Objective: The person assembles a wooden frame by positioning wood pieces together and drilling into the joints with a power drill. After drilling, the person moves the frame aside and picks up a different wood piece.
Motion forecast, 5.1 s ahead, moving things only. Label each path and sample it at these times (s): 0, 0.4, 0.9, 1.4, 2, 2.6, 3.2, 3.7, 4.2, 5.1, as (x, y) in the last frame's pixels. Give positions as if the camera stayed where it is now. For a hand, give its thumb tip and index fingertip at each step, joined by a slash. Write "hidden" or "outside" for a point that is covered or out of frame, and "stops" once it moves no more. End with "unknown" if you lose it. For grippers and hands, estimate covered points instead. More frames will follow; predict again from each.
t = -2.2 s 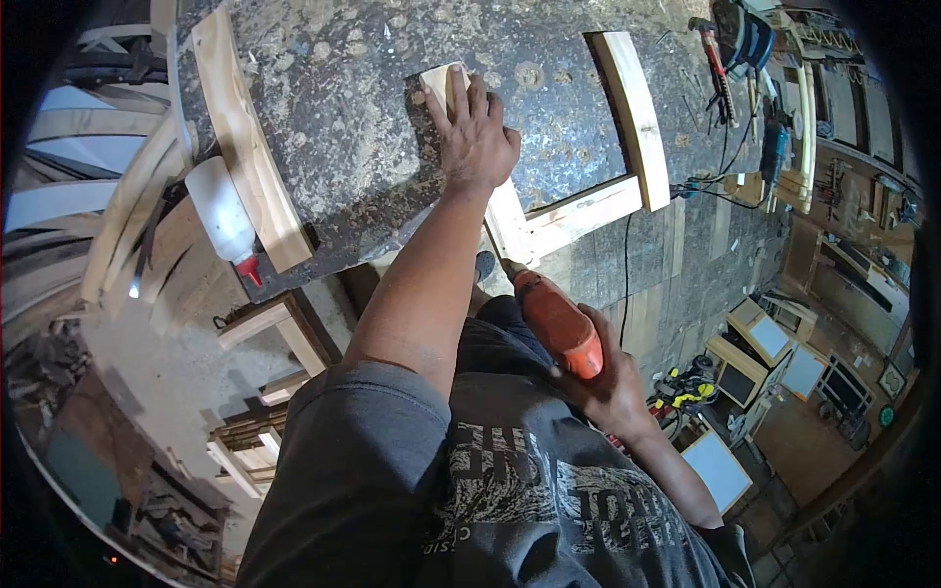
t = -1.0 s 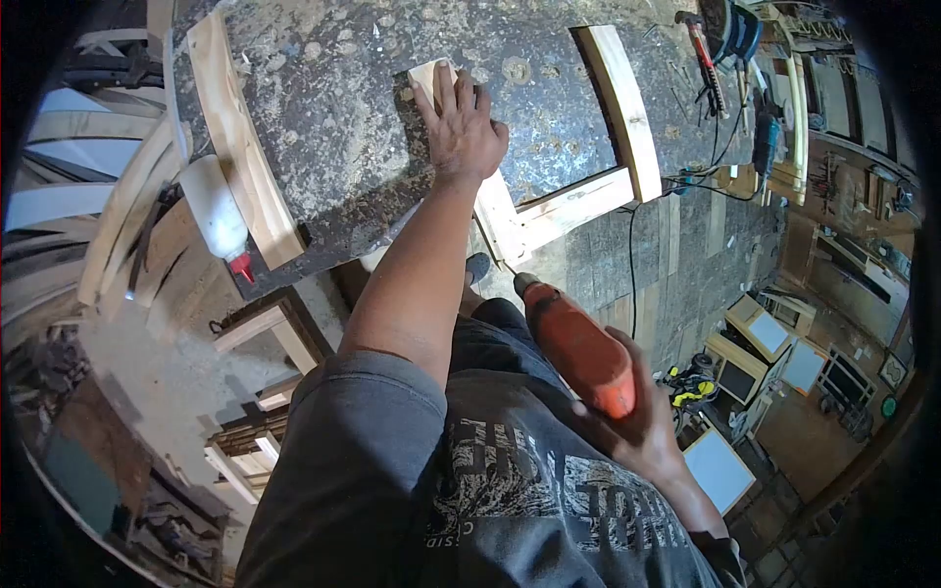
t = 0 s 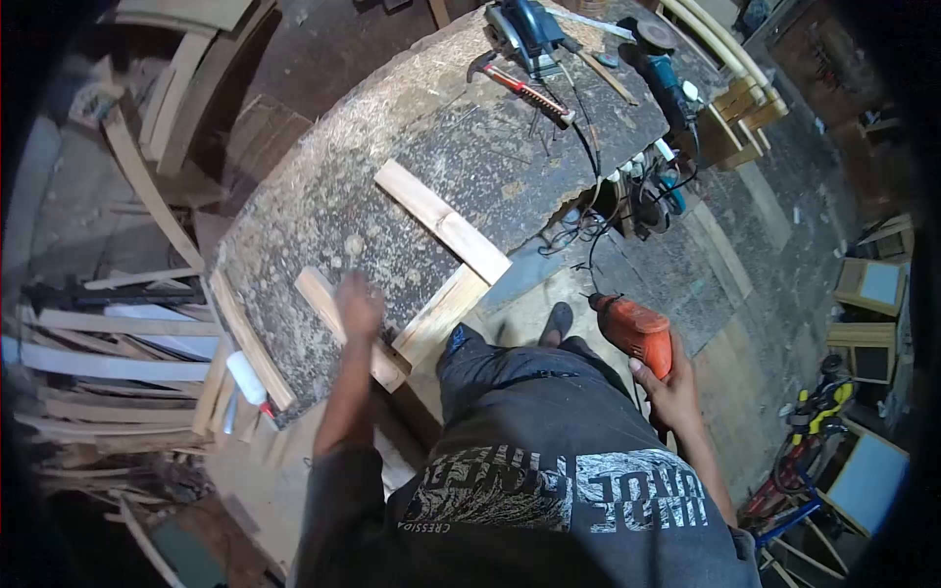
orange power drill: (635, 331) (658, 283) (642, 285) (533, 273) (499, 266) (492, 258) (486, 251) (490, 252) (494, 258) (498, 258)
U-shaped wooden frame: (440, 315) (420, 330) (455, 320) (454, 316) (453, 313) (453, 312) (456, 311) (457, 308) stops
left hand: (381, 291)/(368, 273) (485, 297)/(458, 263) (457, 262)/(446, 249) (464, 163)/(449, 147) stops
right hand: (632, 365)/(656, 325) (659, 313)/(676, 271) (644, 322)/(667, 272) (524, 321)/(572, 258) (479, 308)/(532, 253) unknown

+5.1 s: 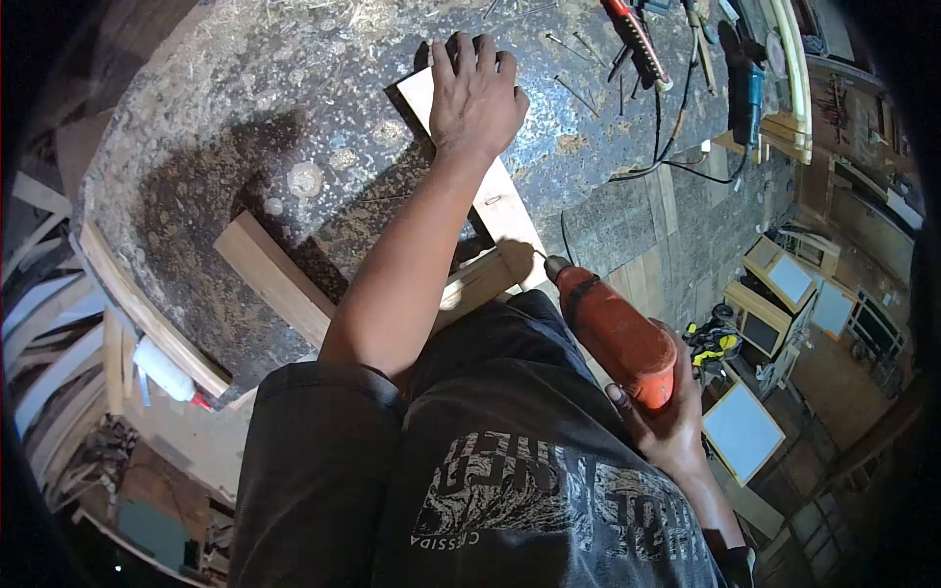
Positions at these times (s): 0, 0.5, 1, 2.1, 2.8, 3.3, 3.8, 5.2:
orange power drill: (617, 334) (617, 328) (617, 326) (615, 323) (601, 311) (598, 309) (615, 322) (708, 404)
U-shaped wooden frame: (476, 285) (479, 281) (480, 278) (480, 278) (481, 276) (479, 278) (482, 280) (475, 305)
left hand: (515, 86)/(496, 54) (514, 85)/(497, 55) (511, 83)/(495, 53) (514, 83)/(498, 55) (516, 82)/(498, 53) (517, 81)/(497, 55) (519, 81)/(497, 53) (492, 147)/(477, 116)
right hand: (609, 390)/(653, 321) (610, 388)/(653, 315) (611, 387)/(653, 314) (613, 383)/(651, 311) (604, 368)/(635, 296) (596, 368)/(630, 294) (612, 385)/(652, 306) (706, 445)/(712, 409)

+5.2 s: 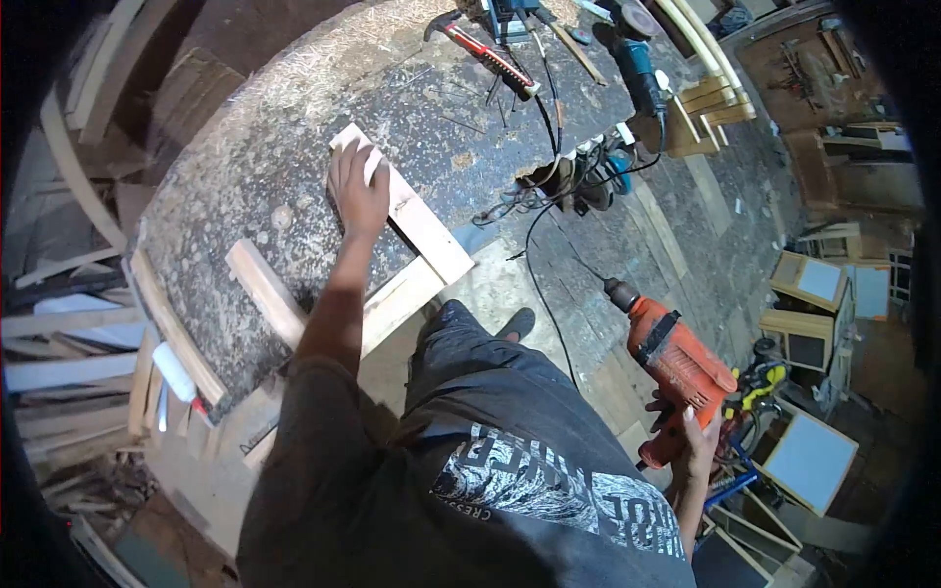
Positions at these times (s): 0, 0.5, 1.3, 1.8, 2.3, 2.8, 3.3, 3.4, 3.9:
orange power drill: (676, 357) (682, 368) (659, 356) (542, 297) (507, 275) (506, 275) (479, 272) (479, 271) (488, 264)
U-shaped wooden frame: (400, 298) (390, 320) (410, 299) (411, 287) (413, 283) stops
left hand: (384, 166)/(370, 148) (423, 310)/(405, 296) (397, 235)/(383, 218) (415, 145)/(393, 125) (414, 145)/(391, 124) unknown
right hand: (687, 407)/(692, 370) (685, 395)/(694, 370) (664, 392)/(682, 346) (554, 357)/(586, 283) (512, 329)/(550, 256) (510, 331)/(549, 255) (494, 327)/(511, 244) (490, 326)/(509, 249) (492, 314)/(521, 237)

